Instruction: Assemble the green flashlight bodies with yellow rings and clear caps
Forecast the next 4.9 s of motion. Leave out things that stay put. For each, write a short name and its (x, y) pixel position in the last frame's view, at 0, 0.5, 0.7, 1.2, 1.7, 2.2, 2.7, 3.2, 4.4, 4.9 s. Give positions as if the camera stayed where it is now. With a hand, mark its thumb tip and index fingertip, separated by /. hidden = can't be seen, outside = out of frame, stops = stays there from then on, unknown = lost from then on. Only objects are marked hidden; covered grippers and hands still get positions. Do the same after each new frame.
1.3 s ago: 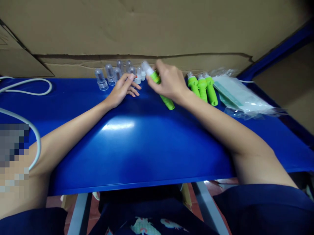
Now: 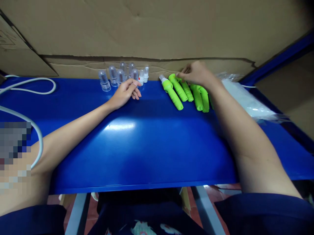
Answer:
green flashlight body: (178, 87) (181, 85) (181, 86) (181, 88) (179, 89) (166, 82) (161, 91) (153, 81) (139, 72) (130, 88)
white LED bulb module: (146, 74) (146, 74) (146, 74) (146, 74) (146, 74) (146, 74) (146, 74) (146, 74) (147, 78) (143, 95)
left hand: (140, 78)/(141, 87) (141, 80)/(141, 87) (141, 80)/(141, 87) (141, 80)/(142, 89) (142, 82)/(142, 91) (140, 84)/(142, 91) (140, 87)/(142, 91) (140, 88)/(143, 92) (142, 89)/(143, 93) (146, 96)/(143, 84)
right hand: (175, 74)/(179, 78) (173, 79)/(182, 75) (173, 79)/(182, 77) (173, 81)/(180, 78) (171, 87)/(179, 76) (164, 78)/(166, 71) (158, 90)/(163, 80) (157, 82)/(156, 69) (149, 74)/(147, 68) (145, 89)/(141, 78)

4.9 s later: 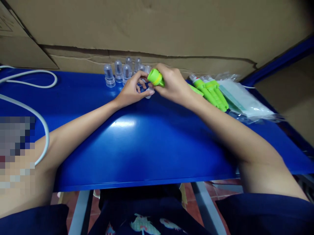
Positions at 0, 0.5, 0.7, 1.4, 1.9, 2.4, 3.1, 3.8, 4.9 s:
green flashlight body: (189, 86) (189, 86) (189, 86) (189, 86) (189, 86) (189, 86) (189, 86) (189, 86) (195, 100)
green flashlight body: (161, 81) (166, 83) (167, 83) (166, 89) (168, 90) (168, 91) (187, 77) (189, 87) (184, 94)
white LED bulb module: (149, 92) (141, 79) (139, 74) (142, 80) (142, 81) (143, 82) (175, 49) (169, 71) (173, 76)
left hand: (152, 93)/(149, 81) (144, 72)/(142, 67) (139, 68)/(138, 66) (143, 78)/(139, 72) (149, 86)/(142, 78) (150, 87)/(145, 77) (148, 78)/(150, 74) (149, 81)/(152, 83) (151, 82)/(152, 86)
right hand: (152, 86)/(147, 75) (147, 87)/(148, 71) (147, 87)/(147, 74) (147, 89)/(145, 78) (147, 91)/(146, 79) (148, 90)/(144, 78) (170, 62)/(175, 55) (168, 80)/(171, 74) (167, 81)/(174, 76)

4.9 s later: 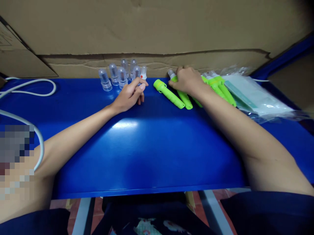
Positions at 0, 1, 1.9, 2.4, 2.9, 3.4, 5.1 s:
green flashlight body: (197, 99) (196, 92) stops
green flashlight body: (183, 95) (190, 95) stops
green flashlight body: (169, 94) (171, 88) (179, 84) (161, 94) (164, 96) (172, 89) (178, 87)
white LED bulb module: (143, 73) (144, 74) (140, 70) (139, 86) (140, 85) (142, 82) (147, 75)
left hand: (146, 84)/(149, 88) (147, 87)/(149, 82) (138, 63)/(133, 63) (141, 83)/(139, 77) (141, 82)/(138, 79) (136, 80)/(138, 68) unknown
right hand: (166, 80)/(175, 75) (152, 89)/(155, 79) (146, 85)/(147, 74) (145, 97)/(144, 85) (144, 96)/(141, 81) (151, 91)/(145, 80) (151, 87)/(150, 73)

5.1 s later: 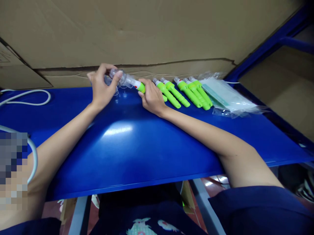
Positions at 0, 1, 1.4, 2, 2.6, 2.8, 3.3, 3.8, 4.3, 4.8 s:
green flashlight body: (150, 92) (142, 94) (139, 92) (139, 96) (140, 92) (140, 92) (138, 92) (139, 93) stops
right hand: (138, 93)/(136, 81) (133, 97)/(134, 86) (136, 96)/(137, 90) (136, 101)/(137, 93) (138, 96)/(139, 89) (140, 95)/(141, 88) (139, 95)/(139, 92) (138, 97)/(139, 90) (138, 97)/(140, 94) (139, 96)/(139, 94)

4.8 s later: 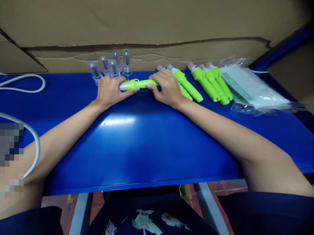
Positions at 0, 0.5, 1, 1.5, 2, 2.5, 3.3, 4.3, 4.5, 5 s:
green flashlight body: (183, 91) (183, 91) (183, 91) (183, 91) (183, 91) (183, 91) (183, 91) (183, 91) (183, 91) (176, 84)
green flashlight body: (145, 84) (144, 85) (145, 91) (149, 92) (152, 78) (148, 77) (156, 75) (151, 83) (153, 81) (173, 85)
clear plastic cap: (123, 86) (121, 86) (124, 89) (126, 91) (127, 72) (127, 68) (134, 63) (145, 63) (152, 61) (149, 67)
clear plastic cap: (127, 63) (127, 63) (127, 63) (127, 63) (127, 63) (127, 63) (127, 63) (127, 60) (128, 62) (134, 69)
left hand: (136, 88)/(126, 86) (131, 77)/(126, 86) (134, 88)/(125, 89) (134, 90)/(124, 91) (131, 82)/(123, 71) (63, 124)/(50, 110) (137, 117)/(132, 97) (133, 64)/(131, 49) (140, 61)/(130, 55) (142, 63)/(132, 59)
right hand: (145, 85)/(146, 82) (143, 90)/(142, 84) (144, 93)/(146, 93) (141, 90)/(152, 100) (145, 83)/(148, 87) (151, 84)/(151, 82) (154, 84)/(153, 78) (144, 104)/(140, 98) (144, 103)/(139, 94) (164, 75)/(165, 71)

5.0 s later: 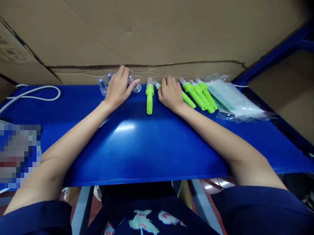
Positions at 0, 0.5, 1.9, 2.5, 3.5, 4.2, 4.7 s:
green flashlight body: (168, 96) (163, 95) (154, 98) (152, 102) (144, 97) (143, 99) (145, 95)
white LED bulb module: (157, 85) (154, 72) (138, 93) hidden hidden hidden hidden
clear plastic cap: (134, 83) (130, 90) (127, 92) (132, 103) (128, 98) (128, 101) (126, 98)
left hand: (141, 80)/(134, 75) (130, 84)/(127, 84) (134, 93)/(132, 87) (139, 106)/(137, 99) (138, 102)/(134, 95) (139, 105)/(133, 97) (137, 96)/(133, 100)
right hand: (160, 88)/(161, 84) (153, 84)/(154, 80) (145, 98)/(140, 88) (136, 109)/(132, 96) (142, 102)/(142, 91) (144, 101)/(143, 95) (143, 97)/(138, 91)

